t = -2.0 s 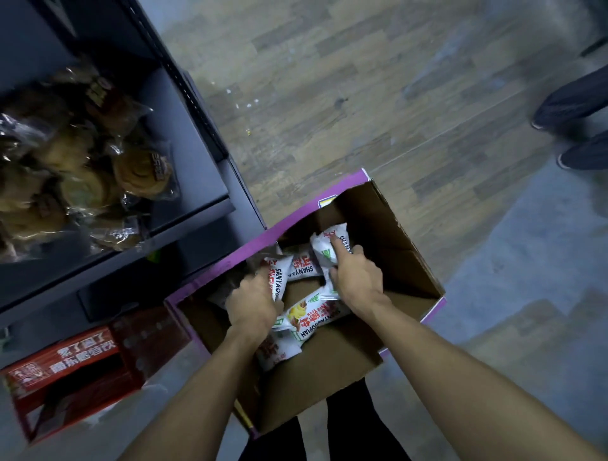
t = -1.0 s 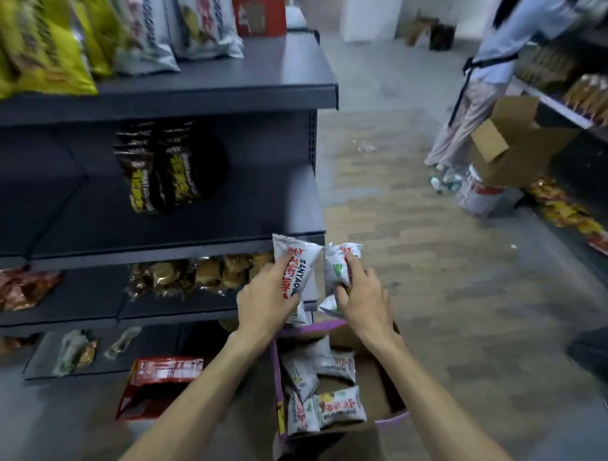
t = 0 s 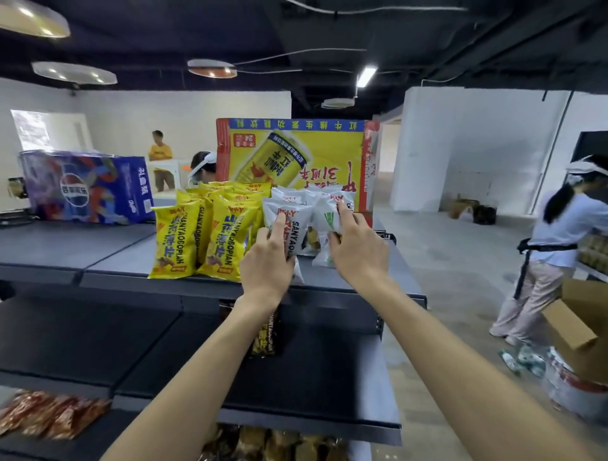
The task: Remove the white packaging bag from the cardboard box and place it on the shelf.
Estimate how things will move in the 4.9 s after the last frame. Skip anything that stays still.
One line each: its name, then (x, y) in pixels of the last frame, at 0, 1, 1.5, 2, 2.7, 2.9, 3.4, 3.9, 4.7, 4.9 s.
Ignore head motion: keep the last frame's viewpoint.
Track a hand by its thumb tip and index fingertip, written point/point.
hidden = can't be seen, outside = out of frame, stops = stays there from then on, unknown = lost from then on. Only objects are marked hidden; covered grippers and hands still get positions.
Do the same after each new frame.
white snack bag: (331, 231) (318, 235) (321, 232) stops
left hand: (293, 254)/(279, 210) (292, 249)/(269, 209) (296, 264)/(269, 212) (307, 283)/(287, 254) (410, 353)/(388, 332) (439, 398)/(418, 374) outside outside outside outside
right hand: (333, 228)/(344, 196) (308, 250)/(325, 210) (305, 264)/(330, 215) (337, 279)/(342, 241) (434, 345)/(430, 330) (464, 387)/(461, 369) outside outside outside outside

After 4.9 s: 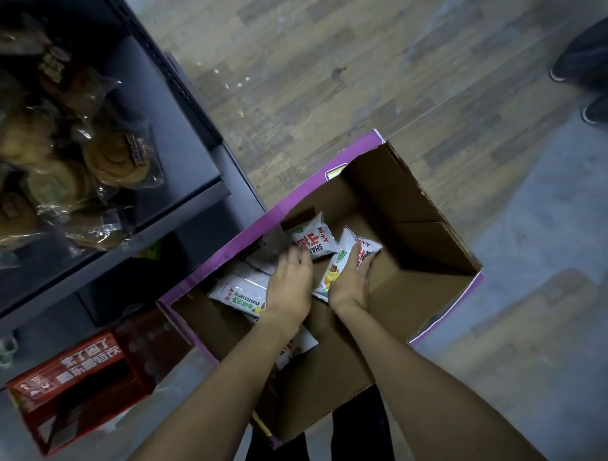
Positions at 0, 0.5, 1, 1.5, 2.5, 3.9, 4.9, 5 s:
white snack bag: (309, 242) (312, 239) (338, 238) (281, 262) (288, 289) hidden hidden hidden
left hand: (296, 278)/(303, 247) (297, 241)/(301, 210) (330, 253)/(324, 233) (287, 277)/(278, 245) (296, 305)/(265, 267) unknown
right hand: (333, 288)/(359, 244) (326, 275)/(356, 241) (332, 270)/(353, 243) (338, 282)/(357, 237) (343, 278)/(365, 235) unknown

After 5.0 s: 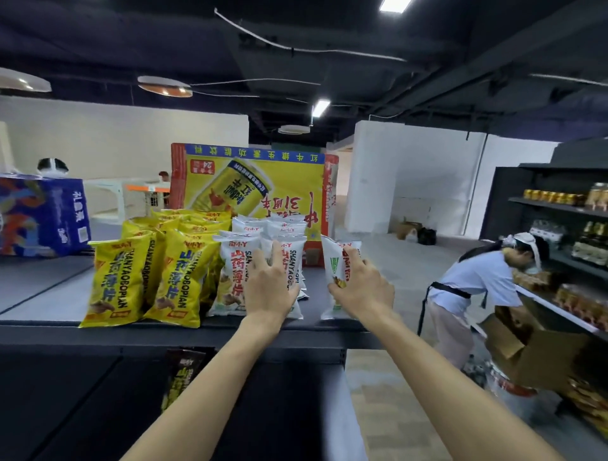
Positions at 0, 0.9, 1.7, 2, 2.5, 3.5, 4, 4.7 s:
white snack bag: (340, 278) (318, 233) (320, 244) stops
left hand: (298, 281)/(272, 237) (282, 329)/(287, 291) (278, 329)/(285, 304) (278, 315)/(286, 275) (291, 301)/(283, 255) (296, 324)/(291, 302) (279, 313)/(274, 293) (273, 318)/(264, 299)
right hand: (331, 279)/(346, 247) (327, 241)/(324, 217) (315, 254)/(330, 231) (316, 254)/(322, 231) (322, 266)/(326, 240) (328, 275)/(329, 249) (325, 269)/(328, 246) (328, 273)/(331, 251)

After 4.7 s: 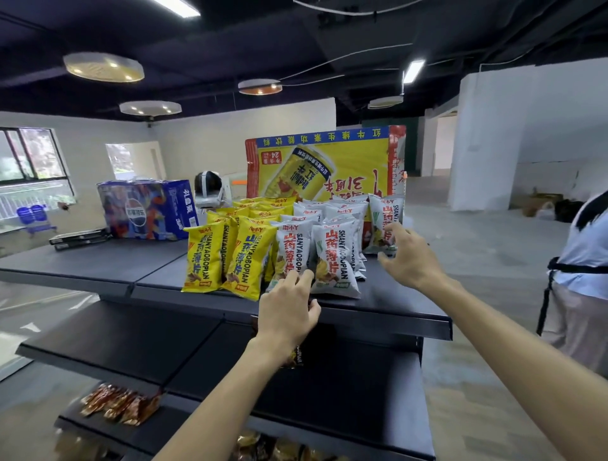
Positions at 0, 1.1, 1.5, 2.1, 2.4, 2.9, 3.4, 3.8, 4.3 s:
left hand: (317, 294)/(310, 276) (204, 280)/(203, 236) (203, 287)/(200, 245) (190, 292)/(193, 252) (192, 292)/(194, 253) (219, 277)/(217, 253) (369, 258)/(365, 239) (475, 283)/(470, 261) outside
right hand: (380, 253)/(385, 231) (248, 280)/(237, 236) (243, 285)/(240, 240) (240, 291)/(236, 249) (239, 292)/(237, 249) (247, 272)/(259, 244) (403, 260)/(416, 227) (505, 286)/(514, 252) outside

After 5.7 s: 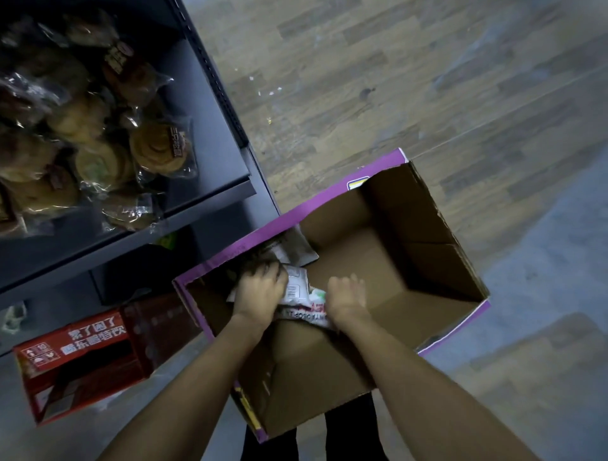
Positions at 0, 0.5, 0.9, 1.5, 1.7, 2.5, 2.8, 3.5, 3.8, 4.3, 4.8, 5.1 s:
white snack bag: (283, 285) (297, 283) (306, 296) (305, 289) (308, 290) (307, 286) (309, 284) (316, 283) (312, 281) (320, 288) (302, 356) hidden
white snack bag: (312, 309) (349, 269) (345, 265) (341, 260) (344, 262) (357, 247) (353, 247) (355, 260) (354, 259) (366, 264) (468, 407) hidden
left hand: (270, 304)/(278, 284) (288, 301)/(286, 270) (286, 294)/(270, 279) (323, 297)/(297, 263) (307, 301)/(293, 262) (315, 293)/(286, 278) (297, 290)/(284, 258) (310, 304)/(310, 265) (324, 303)/(311, 261) (320, 301)/(310, 263) (310, 329)/(276, 269) (226, 389)/(140, 286)
right hand: (335, 290)/(331, 285) (339, 274)/(366, 251) (350, 281)/(349, 240) (335, 279)/(345, 239) (339, 277)/(345, 238) (355, 268)/(362, 227) (354, 267)/(358, 226) (352, 283)/(361, 239) (347, 276)/(357, 236) (354, 277)/(365, 234) (365, 313)/(396, 234) (329, 382)/(392, 228)

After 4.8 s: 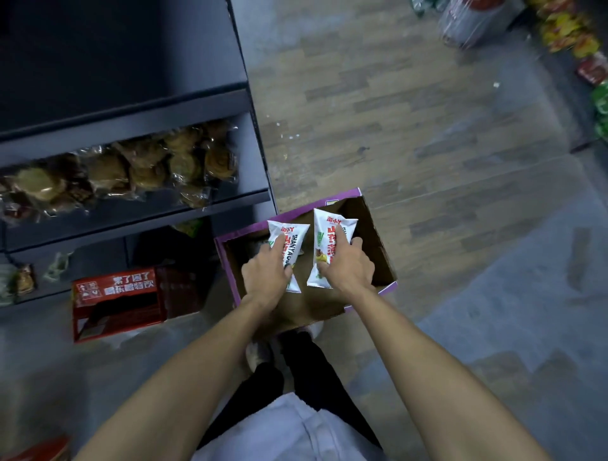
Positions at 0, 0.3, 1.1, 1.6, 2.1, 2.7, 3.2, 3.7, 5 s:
white snack bag: (286, 252) (238, 249) hidden hidden hidden hidden hidden hidden hidden
white snack bag: (330, 247) (309, 235) hidden hidden hidden hidden hidden hidden hidden
left hand: (290, 264)/(279, 232) (261, 244)/(245, 204) unknown
right hand: (319, 260)/(340, 226) (294, 247)/(321, 202) unknown

